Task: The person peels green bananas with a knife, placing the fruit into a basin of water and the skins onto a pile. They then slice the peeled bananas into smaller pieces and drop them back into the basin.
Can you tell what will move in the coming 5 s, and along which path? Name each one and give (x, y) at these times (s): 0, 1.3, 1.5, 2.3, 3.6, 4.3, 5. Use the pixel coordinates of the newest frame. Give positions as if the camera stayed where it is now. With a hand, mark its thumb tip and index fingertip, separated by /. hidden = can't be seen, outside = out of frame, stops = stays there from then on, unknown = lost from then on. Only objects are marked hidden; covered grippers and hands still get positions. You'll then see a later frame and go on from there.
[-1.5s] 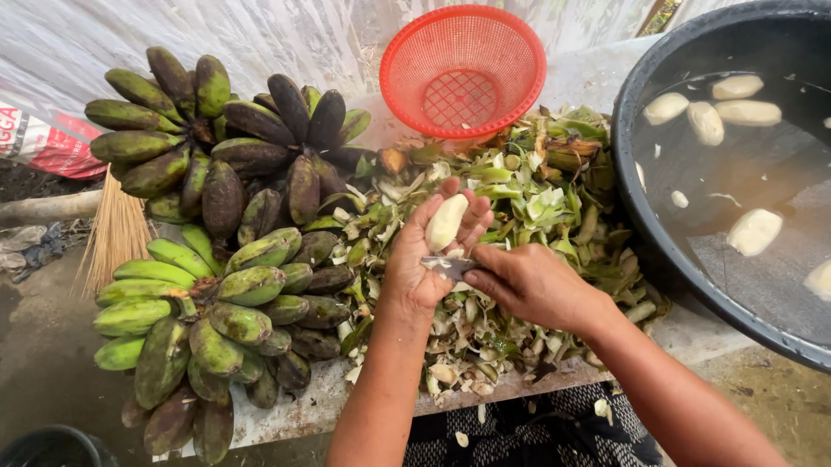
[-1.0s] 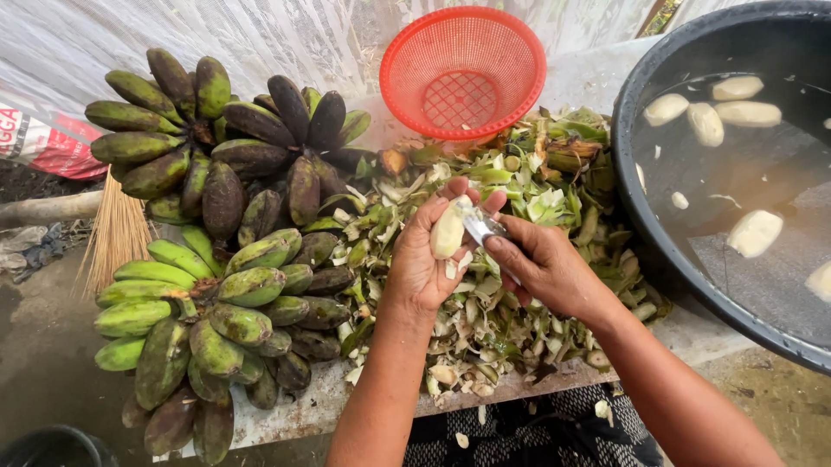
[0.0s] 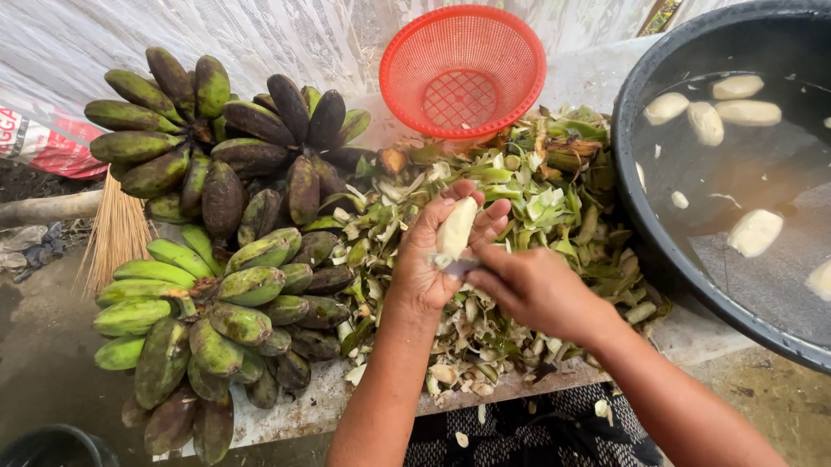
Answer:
knife: (460, 266) (457, 265) (469, 244) (467, 242) (492, 214) (469, 232) (481, 227)
left hand: (444, 203)/(467, 187) (432, 192)/(448, 176) (433, 194)/(449, 178) (435, 191)/(463, 186) (394, 187)/(464, 188) (443, 192)/(466, 186) (442, 194)/(466, 187)
right hand: (476, 271)/(485, 268) (472, 277)/(487, 279) (480, 259)/(501, 264) (472, 254)/(487, 262) (491, 236)/(497, 247) (471, 254)/(491, 257) (482, 246)/(485, 250)

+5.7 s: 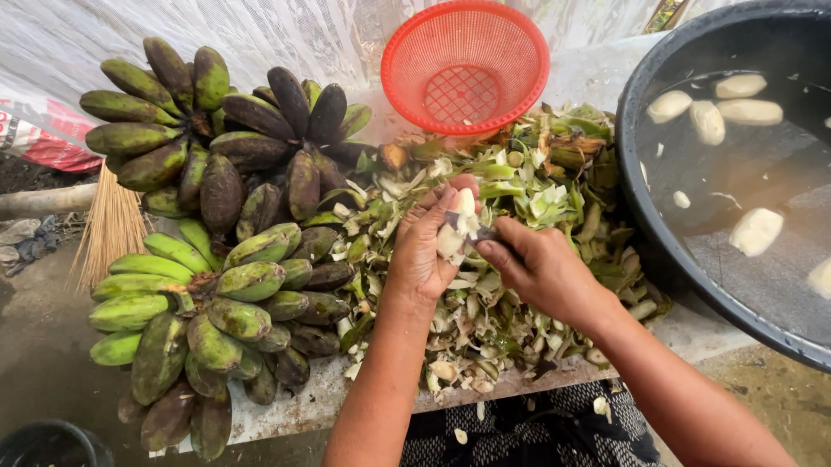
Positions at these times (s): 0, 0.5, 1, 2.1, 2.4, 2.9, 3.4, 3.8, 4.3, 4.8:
peeled banana: (456, 223) (454, 229) (453, 227) (449, 229) (445, 232) (444, 234) (450, 235) (453, 230) (437, 220) (436, 226)
knife: (476, 232) (487, 212) (480, 236) (461, 271) (484, 218) (484, 213) (471, 251) (462, 259) (480, 218) (459, 232)
left hand: (446, 193)/(462, 183) (442, 192)/(455, 186) (435, 189)/(454, 184) (432, 188)/(449, 169) (398, 180)/(425, 157) (370, 188)/(410, 153) (371, 197)/(413, 148) (390, 209)/(409, 145) (405, 201)/(442, 180) (402, 199)/(438, 187)
right hand: (484, 246)/(495, 254) (493, 229)/(506, 241) (485, 252)/(497, 263) (474, 279)/(490, 279) (490, 238)/(506, 244) (490, 231)/(513, 238) (477, 263)/(491, 271) (470, 264)/(485, 269) (486, 233)/(502, 249) (465, 249)/(489, 263)

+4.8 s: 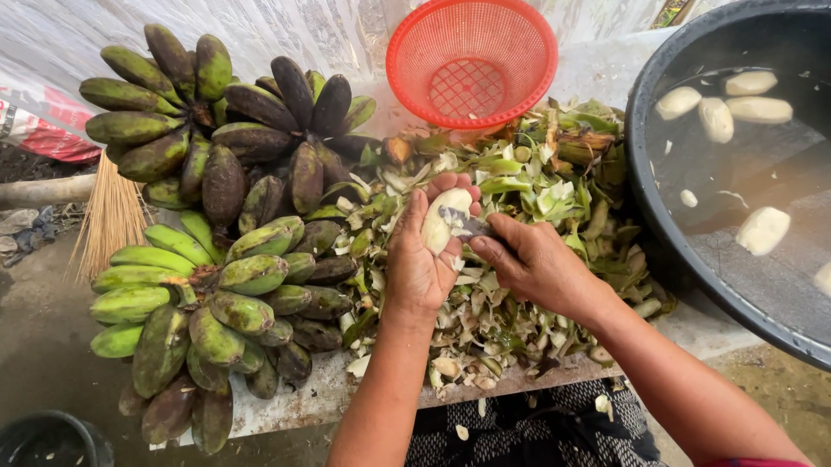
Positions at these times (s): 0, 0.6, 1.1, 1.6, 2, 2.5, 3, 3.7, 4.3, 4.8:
peeled banana: (444, 219) (453, 217) (453, 214) (452, 213) (449, 214) (468, 234) (503, 245) (578, 211) (663, 174) (663, 174)
knife: (467, 226) (469, 235) (486, 206) (456, 260) (486, 212) (517, 225) (535, 256) (706, 250) (709, 233) (698, 233)
left hand: (410, 191)/(447, 180) (419, 191)/(455, 180) (419, 193)/(449, 172) (420, 198)/(435, 174) (424, 198)/(452, 182) (467, 224)/(454, 189) (498, 229)/(506, 199) (408, 320)/(396, 278) (403, 300)/(406, 253) (432, 335)/(417, 289)
right hand: (473, 243)/(498, 258) (475, 251)/(484, 256) (486, 221)/(498, 238) (469, 266)/(486, 267) (489, 229)/(498, 238) (512, 236)/(508, 236) (505, 276)/(513, 234) (755, 198)/(705, 174) (769, 180)/(702, 173) (760, 191)/(690, 169)

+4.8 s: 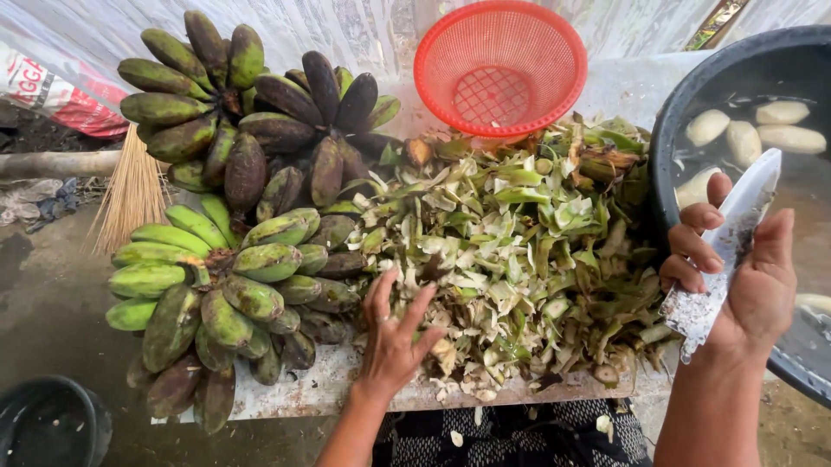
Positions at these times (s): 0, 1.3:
knife: (722, 253) (552, 273)
pair of dark unpeeled bananas: (336, 169) (465, 244)
left hand: (442, 331)/(430, 285) (458, 225)/(460, 203)
right hand: (791, 216)/(721, 188) (528, 289)/(528, 231)

